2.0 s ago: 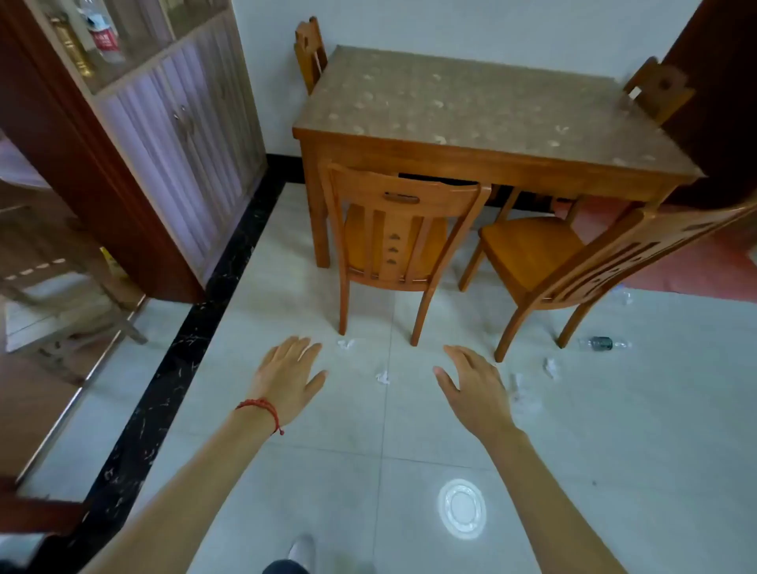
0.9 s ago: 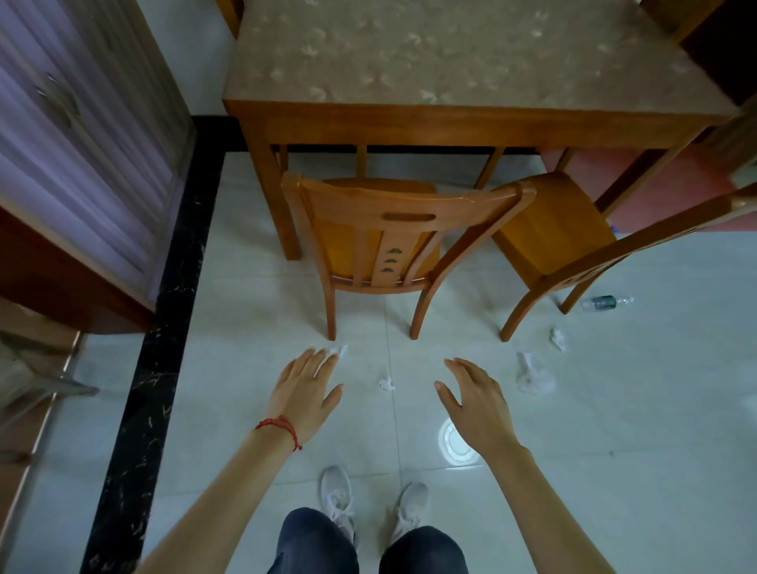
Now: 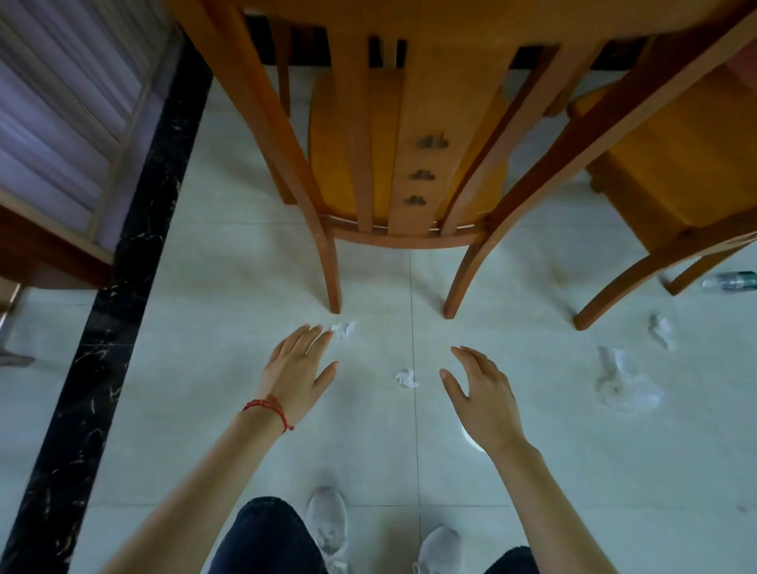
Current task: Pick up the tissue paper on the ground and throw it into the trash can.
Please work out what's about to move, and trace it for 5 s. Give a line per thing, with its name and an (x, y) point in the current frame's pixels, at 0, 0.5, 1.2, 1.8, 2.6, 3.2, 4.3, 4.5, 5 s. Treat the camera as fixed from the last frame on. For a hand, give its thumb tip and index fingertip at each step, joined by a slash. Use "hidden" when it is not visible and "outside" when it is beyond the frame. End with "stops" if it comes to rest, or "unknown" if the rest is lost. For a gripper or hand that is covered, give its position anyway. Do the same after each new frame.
small crumpled white tissue: (343, 329) (343, 329) (344, 328) (350, 338) (360, 362) (373, 375) hidden hidden hidden
small crumpled white tissue: (406, 379) (406, 379) (406, 379) (406, 379) (404, 372) (439, 384) (659, 403) (685, 404) hidden
left hand: (339, 359)/(328, 325) (356, 340)/(351, 327) (350, 332)/(336, 320) (351, 339)/(349, 334) (361, 365)/(358, 358) (372, 378)/(369, 369) (225, 573)/(187, 525) unknown
right hand: (444, 371)/(452, 346) (414, 353)/(421, 340) (402, 365)/(407, 354) (405, 372)/(409, 362) (404, 374)/(397, 372) (427, 385)/(426, 388) (632, 404)/(620, 391) (653, 420)/(618, 394) unknown

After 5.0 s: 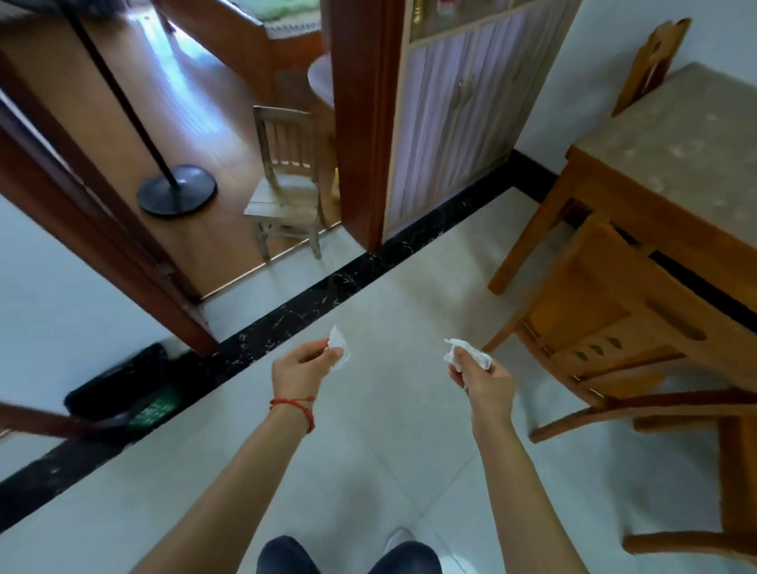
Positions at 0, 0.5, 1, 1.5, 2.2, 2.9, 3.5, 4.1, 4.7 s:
small crumpled white tissue: (338, 347) outside outside outside outside outside outside hidden hidden
small crumpled white tissue: (468, 354) (221, 338) (76, 334) (41, 306) (93, 333) (107, 340) (84, 359) (66, 386) (66, 386)
left hand: (341, 348)/(334, 337) (69, 386)/(61, 377) outside outside (2, 375)/outside (28, 370)/(28, 377) (11, 398)/(12, 397) outside outside
right hand: (454, 347)/(459, 348) (204, 337)/(211, 334) (54, 336)/(59, 334) (17, 308)/(22, 308) (79, 334)/(79, 332) (93, 341)/(95, 340) (68, 361)/(69, 361) (64, 361)/(85, 351) (13, 337)/(43, 322)

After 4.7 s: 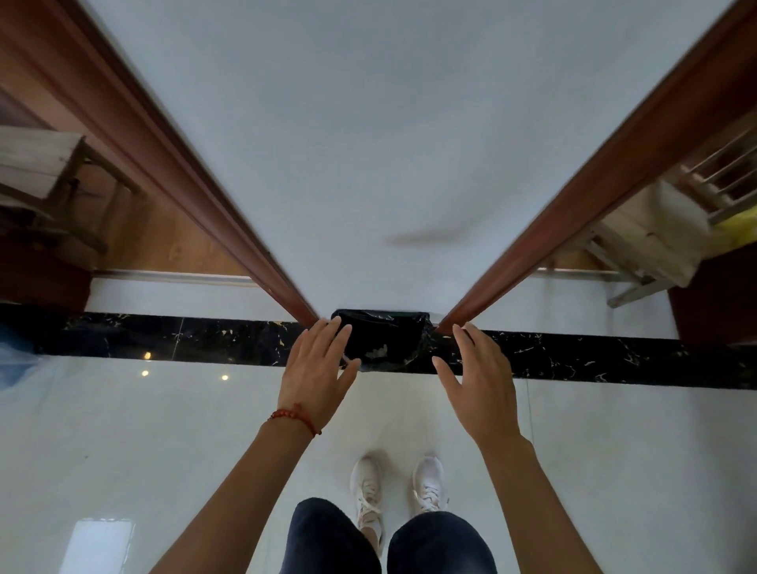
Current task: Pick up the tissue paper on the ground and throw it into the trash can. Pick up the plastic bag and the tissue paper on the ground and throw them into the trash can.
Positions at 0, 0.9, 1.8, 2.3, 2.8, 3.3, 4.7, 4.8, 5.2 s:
left hand: (355, 358)/(344, 335) (636, 419)/(616, 354) outside outside unknown
right hand: (438, 356)/(455, 334) outside outside unknown

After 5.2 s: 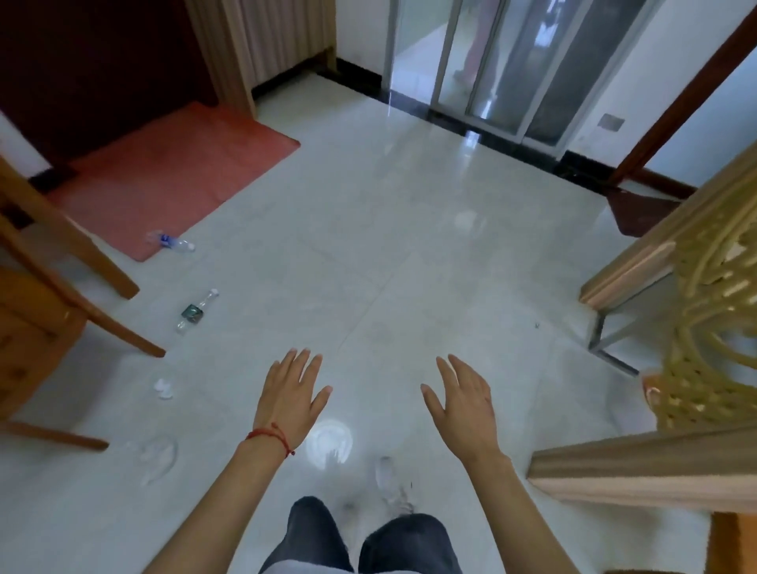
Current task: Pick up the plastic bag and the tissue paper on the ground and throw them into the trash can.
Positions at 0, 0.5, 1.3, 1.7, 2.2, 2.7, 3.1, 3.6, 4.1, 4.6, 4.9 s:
translucent plastic bag: (155, 458) (155, 458) (155, 458) (155, 458) (155, 458) (155, 458) (155, 458) (157, 453) (154, 447) (138, 447) (141, 448)
left hand: (325, 370)/(308, 377) (247, 363)/(239, 386) (54, 431)/(42, 451) outside (32, 415)/(22, 437) (107, 446)/(91, 459) (129, 468)/(130, 484) (141, 456)/(153, 467) (149, 456)/(150, 457) (133, 451)/(132, 453) (134, 453)/(133, 455)
right hand: (425, 377)/(438, 367) (328, 311)/(337, 304) (146, 342)/(161, 329) (61, 340)/(89, 326) (78, 345)/(93, 336) (134, 374)/(134, 366) (151, 395)/(144, 387) (159, 400)/(151, 392) (165, 400)/(155, 393) (154, 396)/(146, 387) (164, 399)/(153, 390)

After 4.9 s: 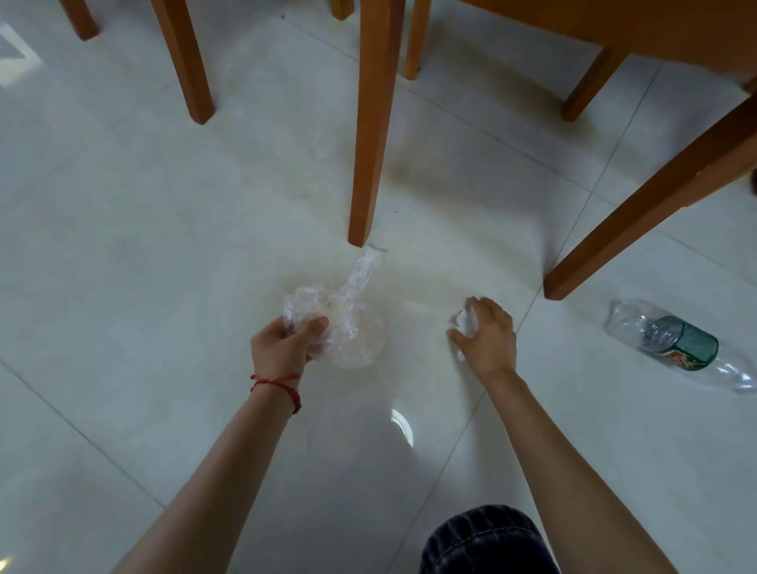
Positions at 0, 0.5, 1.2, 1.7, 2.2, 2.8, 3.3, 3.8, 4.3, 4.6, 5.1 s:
translucent plastic bag: (339, 323) (333, 321) (199, 333) hidden hidden hidden hidden hidden hidden hidden hidden
larger white tissue wad: (466, 321) (460, 328) (452, 311) hidden hidden hidden hidden hidden hidden hidden hidden
left hand: (325, 319)/(318, 321) (319, 317)/(312, 317) (146, 329)/(93, 329) unknown
right hand: (451, 330)/(468, 301) (448, 321)/(450, 318) (428, 281)/(423, 266) unknown

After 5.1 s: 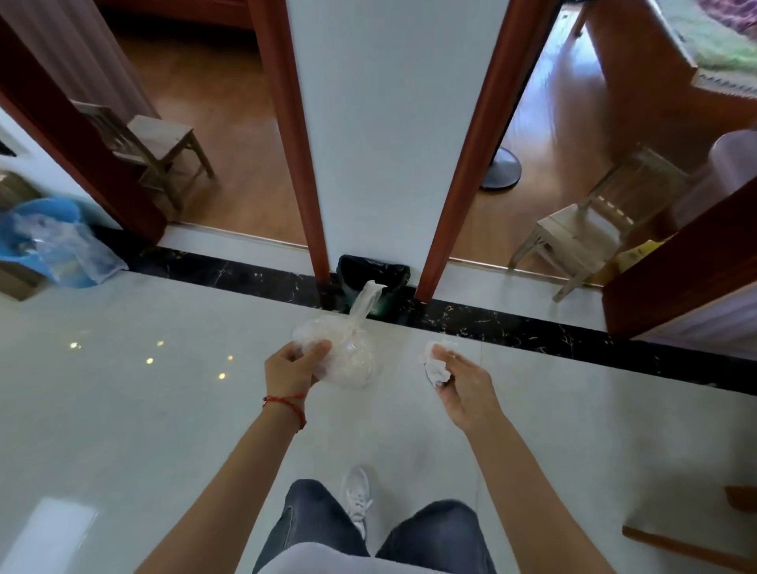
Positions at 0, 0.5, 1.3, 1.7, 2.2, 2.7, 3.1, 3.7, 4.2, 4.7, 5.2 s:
translucent plastic bag: (339, 349) (339, 297) (353, 296) (357, 290) (359, 287) (359, 287) (359, 287) (359, 287) (359, 287) hidden hidden
larger white tissue wad: (438, 363) (429, 307) (422, 315) (424, 323) (419, 309) (387, 299) (372, 290) (372, 290) (372, 290) hidden hidden
left hand: (329, 343)/(319, 346) (336, 252)/(332, 257) (351, 248)/(350, 250) (354, 249)/(353, 250) (351, 246)/(350, 246) (344, 250)/(340, 248) (341, 248)/(336, 249) (348, 234)/(341, 235) (368, 208)/(357, 210) (407, 193)/(394, 192) (459, 190)/(446, 202)
right hand: (431, 349)/(425, 349) (422, 256)/(417, 259) (409, 255)/(406, 256) (406, 262)/(404, 262) (400, 256)/(398, 255) (377, 257)/(379, 259) (377, 251)/(382, 263) (390, 235)/(399, 236) (411, 211)/(421, 213) (455, 214)/(464, 220) (490, 236)/(508, 252)

